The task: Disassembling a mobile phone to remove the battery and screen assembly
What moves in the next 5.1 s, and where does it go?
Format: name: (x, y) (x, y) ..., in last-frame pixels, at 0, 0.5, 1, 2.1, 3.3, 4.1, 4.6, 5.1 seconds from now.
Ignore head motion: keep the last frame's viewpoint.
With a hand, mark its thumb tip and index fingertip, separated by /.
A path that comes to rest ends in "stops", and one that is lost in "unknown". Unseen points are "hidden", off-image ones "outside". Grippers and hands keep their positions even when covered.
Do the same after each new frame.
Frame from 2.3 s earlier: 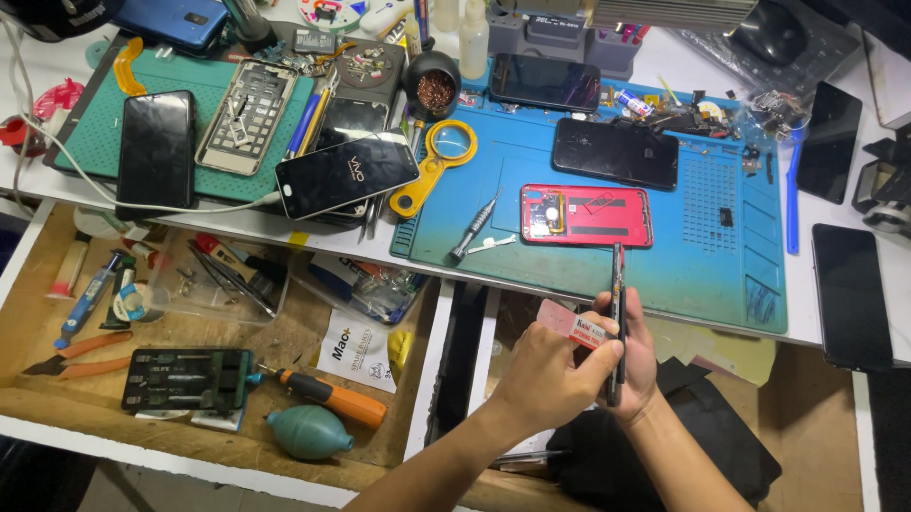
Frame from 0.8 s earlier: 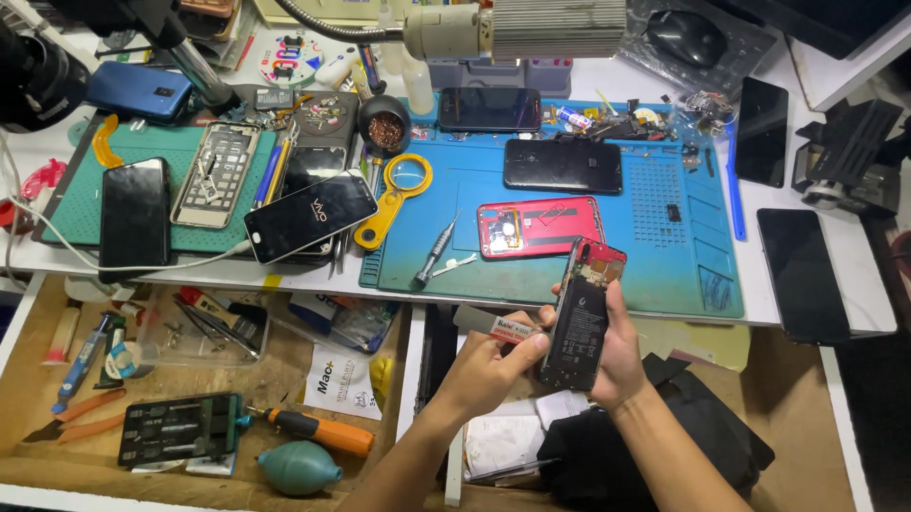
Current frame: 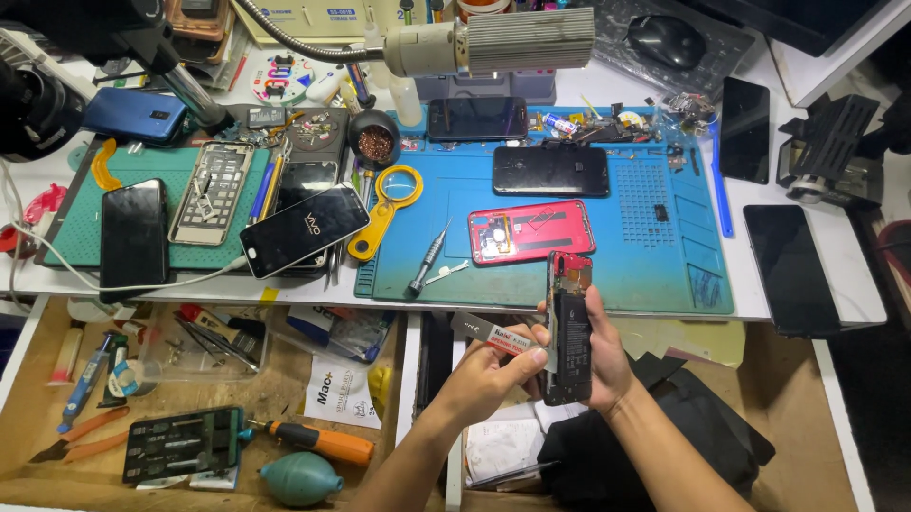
red phone body with exposed internals: (569, 329) (573, 321) (583, 315) (614, 315) stops
black phone battery: (572, 343) (571, 334) (579, 327) (601, 328) stops
thin metal pry tool with red and white label: (497, 336) (476, 327) (447, 274) stops
left hand: (544, 354)/(548, 353) (526, 336)/(524, 355) (451, 308)/(434, 318) (575, 336)/(561, 308) (579, 322)/(559, 321) (585, 335)/(561, 334) (585, 332)/(560, 333) (594, 341)/(576, 334)
right hand: (592, 290)/(541, 310) (614, 284)/(543, 297) (642, 281)/(547, 276) (680, 310)/(585, 279) (674, 297)/(585, 274) stops

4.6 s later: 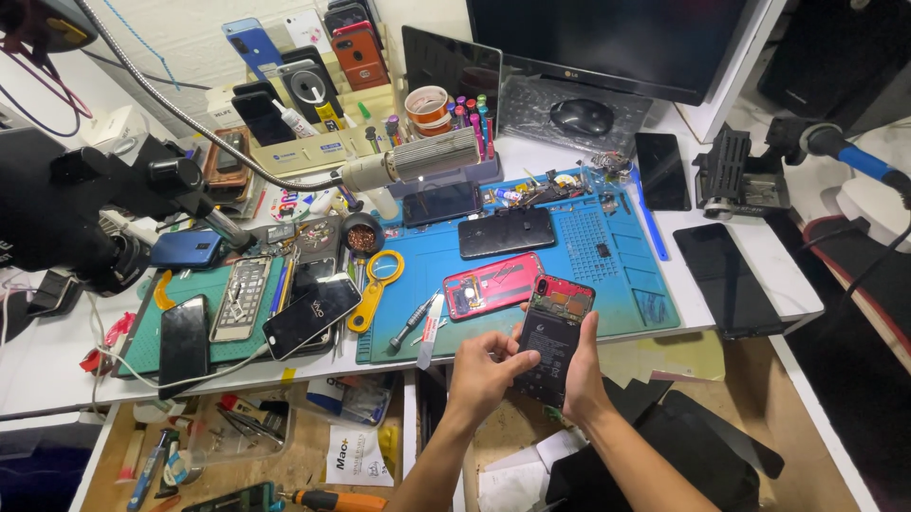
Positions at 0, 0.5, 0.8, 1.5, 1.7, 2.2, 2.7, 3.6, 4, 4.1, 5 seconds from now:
red phone body with exposed internals: (552, 343) (554, 342) (553, 343) (554, 342) (555, 342) (555, 339) (555, 340) (523, 355) (535, 331) (538, 331) (551, 329)
left hand: (537, 356)/(517, 361) (542, 361)/(529, 359) (544, 362)/(519, 365) (543, 360)/(521, 365) (546, 364)/(525, 359) (544, 363)/(524, 360) (543, 363)/(526, 356) (510, 333)/(524, 326) (535, 331)/(517, 297) (538, 330)/(529, 297) (541, 330)/(542, 313)
right hand: (595, 310)/(523, 311) (598, 311)/(524, 307) (595, 312)/(527, 309) (597, 311)/(527, 308) (599, 289)/(523, 313) (599, 295)/(522, 313) (601, 312)/(525, 304) (508, 370)/(517, 306) (515, 351)/(540, 283) (515, 351)/(541, 283) (537, 347)/(536, 314)

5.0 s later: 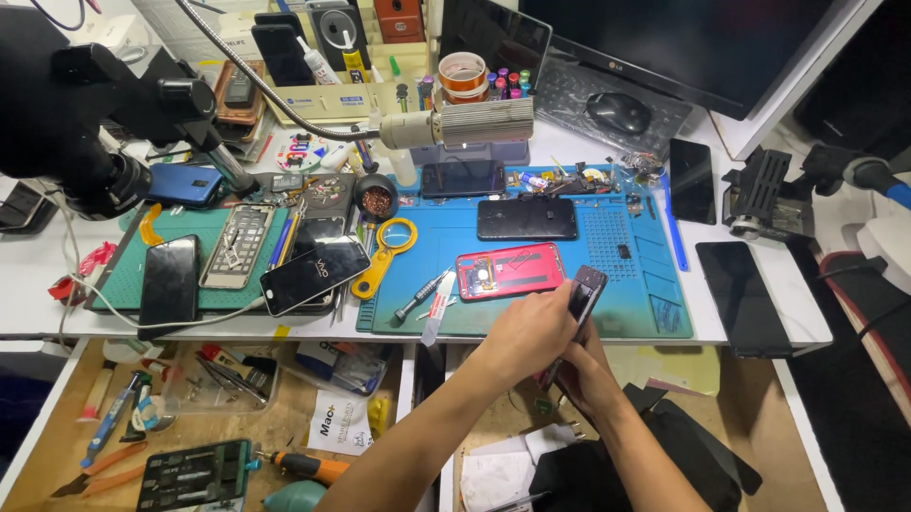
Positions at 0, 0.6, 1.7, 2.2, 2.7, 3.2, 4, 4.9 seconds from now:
red phone body with exposed internals: (574, 324) (576, 326) (579, 329) (582, 329) (577, 330) (586, 331) (587, 332) (609, 310)
black phone battery: hidden hidden (567, 303) (550, 305) (531, 304) (530, 307) (495, 311) (462, 335)
left hand: (568, 324)/(567, 306) (561, 327)/(566, 287) (560, 317)/(562, 302) (544, 304)/(551, 301) (532, 298)/(536, 294) (558, 293)/(538, 290) (503, 278)/(497, 278) (431, 304)/(432, 287)
right hand: (556, 341)/(556, 307) (560, 345)/(553, 313) (566, 354)/(557, 340) (563, 337)/(547, 327) (573, 345)/(541, 322) (569, 335)/(571, 349) (603, 344)/(553, 298) (620, 329)/(598, 280)

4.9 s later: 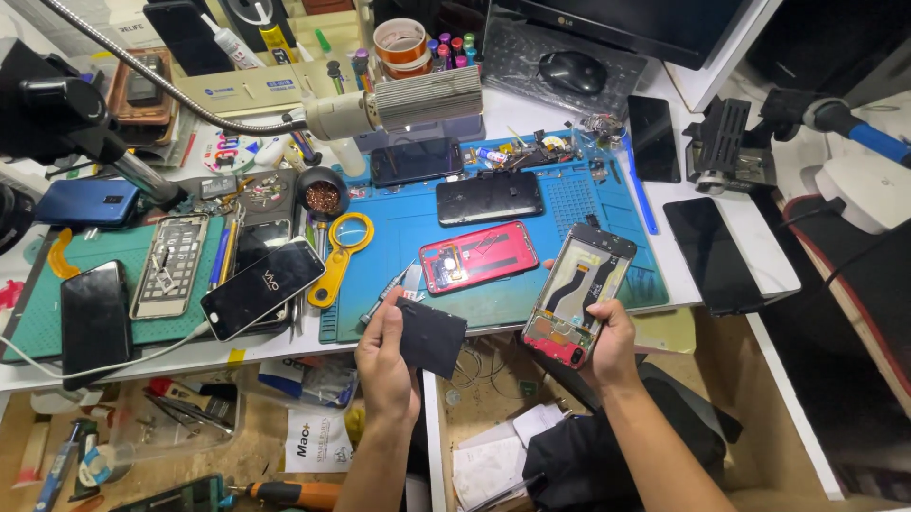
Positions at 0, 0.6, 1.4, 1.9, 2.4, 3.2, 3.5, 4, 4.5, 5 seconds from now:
red phone body with exposed internals: (579, 294) (607, 265) (575, 293) stops
black phone battery: (428, 337) (443, 311) (449, 311) (461, 315) (513, 316) (506, 322) (500, 326) (490, 330) (469, 318) (503, 343)
left hand: (391, 309)/(390, 289) (415, 317)/(404, 307) (422, 318)/(412, 311) (431, 321)/(422, 315) (452, 332)/(475, 310) (484, 347)/(481, 330) (451, 325)/(467, 317) (473, 337)/(459, 335) (464, 337)/(457, 337) (462, 349)/(459, 312)
right hand: (592, 310)/(565, 259) (600, 277)/(605, 266) (595, 289)/(610, 269) (603, 277)/(612, 257) (514, 323)/(533, 365) (502, 331)/(532, 369) (495, 335)/(514, 380) (487, 342)/(512, 388) (488, 341)/(488, 301) (498, 343)/(476, 350)

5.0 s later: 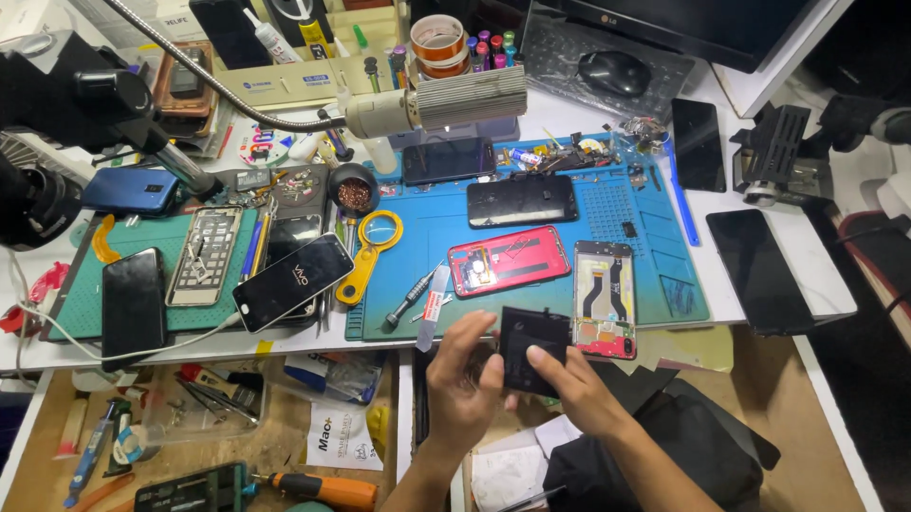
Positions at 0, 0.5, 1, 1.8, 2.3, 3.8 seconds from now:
red phone body with exposed internals: (604, 300) (604, 300) (604, 300) (604, 300) (604, 300) (553, 330)
black phone battery: (534, 351) (445, 339) (520, 327) stops
left hand: (494, 356)/(493, 319) (419, 314)/(431, 313) (531, 298)/(516, 304) (582, 288)/(645, 291) (570, 292)/(642, 296) (517, 349)/(517, 322)
right hand: (530, 352)/(506, 357) (646, 310)/(589, 303) (713, 283)/(692, 276) (745, 295)/(726, 282) (772, 311)/(753, 294) (591, 316)/(547, 315)

